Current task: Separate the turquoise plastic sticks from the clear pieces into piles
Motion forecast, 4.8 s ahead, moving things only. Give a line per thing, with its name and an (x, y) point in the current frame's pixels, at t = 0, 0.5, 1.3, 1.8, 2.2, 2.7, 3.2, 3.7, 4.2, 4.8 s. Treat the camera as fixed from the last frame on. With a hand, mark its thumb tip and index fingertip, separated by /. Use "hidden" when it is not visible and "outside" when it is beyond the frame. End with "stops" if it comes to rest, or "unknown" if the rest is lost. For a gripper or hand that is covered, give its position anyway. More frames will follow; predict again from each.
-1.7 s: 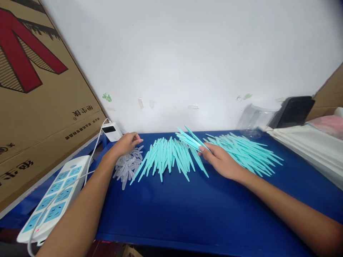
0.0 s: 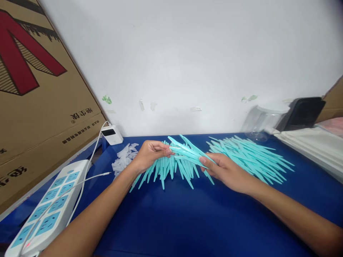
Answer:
clear plastic cap: hidden hidden (145, 141) (160, 142) (161, 145) (167, 147) (175, 153) hidden hidden hidden
left hand: (173, 152)/(170, 152) (146, 153)/(141, 151) (151, 144)/(149, 143) (161, 145)/(161, 139) (165, 145)/(162, 147) (167, 146)/(165, 148) (173, 153)/(171, 154) (143, 143)/(141, 144) (146, 151)/(142, 152) (156, 137)/(155, 137)
right hand: (199, 159)/(204, 173) (202, 154)/(209, 171) (203, 153)/(207, 169) (202, 153)/(207, 169) (200, 158)/(205, 172) (199, 159)/(205, 173) (197, 162)/(207, 175) (201, 155)/(209, 170) stops

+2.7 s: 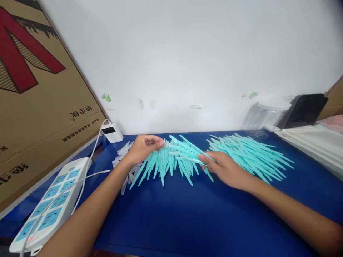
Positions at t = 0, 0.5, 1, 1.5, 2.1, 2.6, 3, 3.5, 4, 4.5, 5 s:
bunch of turquoise plastic sticks: (190, 151) (189, 154) (192, 148) (192, 149) (191, 150) (189, 154) (188, 158) (188, 159) (188, 160) stops
clear plastic cap: (167, 144) (174, 151) hidden hidden hidden hidden hidden hidden hidden hidden hidden
clear plastic cap: hidden hidden hidden hidden (155, 137) (159, 141) (163, 143) (172, 150) hidden hidden hidden
left hand: (167, 143)/(164, 146) (173, 150)/(171, 152) (143, 141)/(141, 142) (146, 149)/(142, 150) (156, 135)/(155, 134) (159, 136)/(158, 139) (162, 138)/(159, 143) (173, 147)/(169, 152) (149, 142)/(148, 144) (137, 145)/(140, 145) (142, 148)/(138, 147)
right hand: (198, 157)/(205, 171) (197, 159)/(207, 172) (201, 152)/(208, 167) (200, 153)/(208, 167) (200, 154)/(208, 167) (197, 158)/(207, 171) (195, 161)/(206, 176) (195, 160)/(206, 176) (197, 161)/(213, 172) (197, 162)/(214, 176) (197, 163)/(214, 177)

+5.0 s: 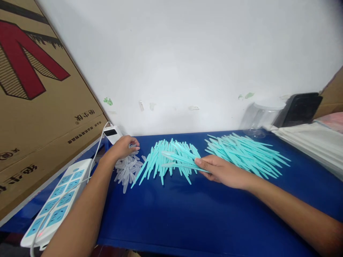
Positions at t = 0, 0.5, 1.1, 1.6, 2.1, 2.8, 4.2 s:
clear plastic cap: hidden (146, 152) (148, 148) (161, 142) (169, 147) (168, 147) hidden
left hand: (142, 149)/(138, 148) (147, 158)/(141, 156) (151, 148)/(147, 149) (160, 141)/(161, 140) (167, 146)/(168, 145) (166, 145)/(166, 144) (138, 158)/(138, 154)

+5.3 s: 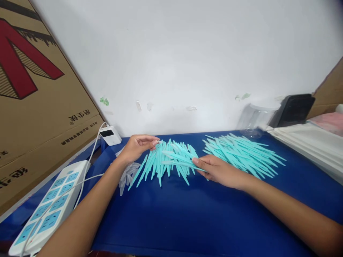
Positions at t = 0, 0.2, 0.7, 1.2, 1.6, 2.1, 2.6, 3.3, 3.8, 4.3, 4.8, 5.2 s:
bunch of turquoise plastic sticks: (184, 159) (183, 163) (182, 166) (183, 166) (182, 167) (182, 165) (188, 152) (189, 152) (189, 151) (192, 146) (190, 149) (190, 150)
clear plastic cap: (159, 143) (164, 144) (170, 149) (170, 150) (172, 154) (172, 151) hidden hidden hidden hidden hidden hidden
clear plastic cap: hidden hidden hidden hidden hidden hidden hidden hidden (133, 147) (157, 142) (171, 146) (177, 149)
left hand: (158, 143)/(159, 140) (162, 145)/(162, 142) (165, 149)/(167, 145) (165, 149)/(167, 145) (169, 153)/(170, 149) (170, 147)/(172, 143) (137, 148)/(130, 149) (136, 153)/(133, 153) (139, 153)/(135, 152) (159, 139)/(159, 136) (169, 147)/(167, 141) (173, 152)/(170, 146)
right hand: (191, 161)/(205, 175) (191, 163)/(207, 178) (190, 165)/(207, 180) (190, 164)/(208, 180) (190, 166)/(207, 182) (189, 165)/(206, 179) (194, 156)/(208, 167) (196, 154)/(209, 166) (196, 154)/(209, 166) (199, 148)/(211, 162) (197, 151)/(210, 163) (196, 151)/(207, 165)

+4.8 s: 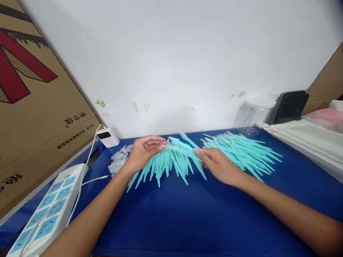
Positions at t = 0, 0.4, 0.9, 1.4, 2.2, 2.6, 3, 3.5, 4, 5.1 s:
bunch of turquoise plastic sticks: (188, 149) (187, 150) (188, 151) (189, 147) (187, 151) (186, 151) (187, 151) (186, 150) (193, 142) (190, 145)
clear plastic cap: (168, 147) (174, 150) (178, 152) (169, 148) (175, 156) (175, 155) (178, 155) hidden hidden hidden
clear plastic cap: hidden hidden hidden hidden hidden hidden hidden hidden (129, 155) (175, 148)
left hand: (167, 148)/(165, 141) (171, 152)/(168, 147) (176, 153)/(175, 152) (168, 147)/(164, 142) (175, 153)/(170, 151) (177, 151)/(173, 155) (178, 153)/(174, 163) (165, 146)/(159, 157) (135, 162)/(132, 159) (169, 151)/(173, 150)

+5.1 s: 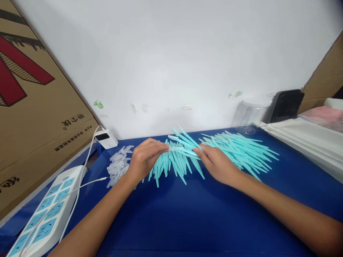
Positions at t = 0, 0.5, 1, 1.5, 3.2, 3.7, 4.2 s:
bunch of turquoise plastic sticks: (188, 145) (187, 145) (186, 146) (184, 151) (215, 172) (204, 178) (197, 176)
left hand: (167, 151)/(171, 151) (174, 152)/(174, 150) (176, 152)/(175, 152) (182, 158)/(179, 160) (242, 170)/(239, 168) (215, 155)/(211, 180) (192, 146)/(202, 180)

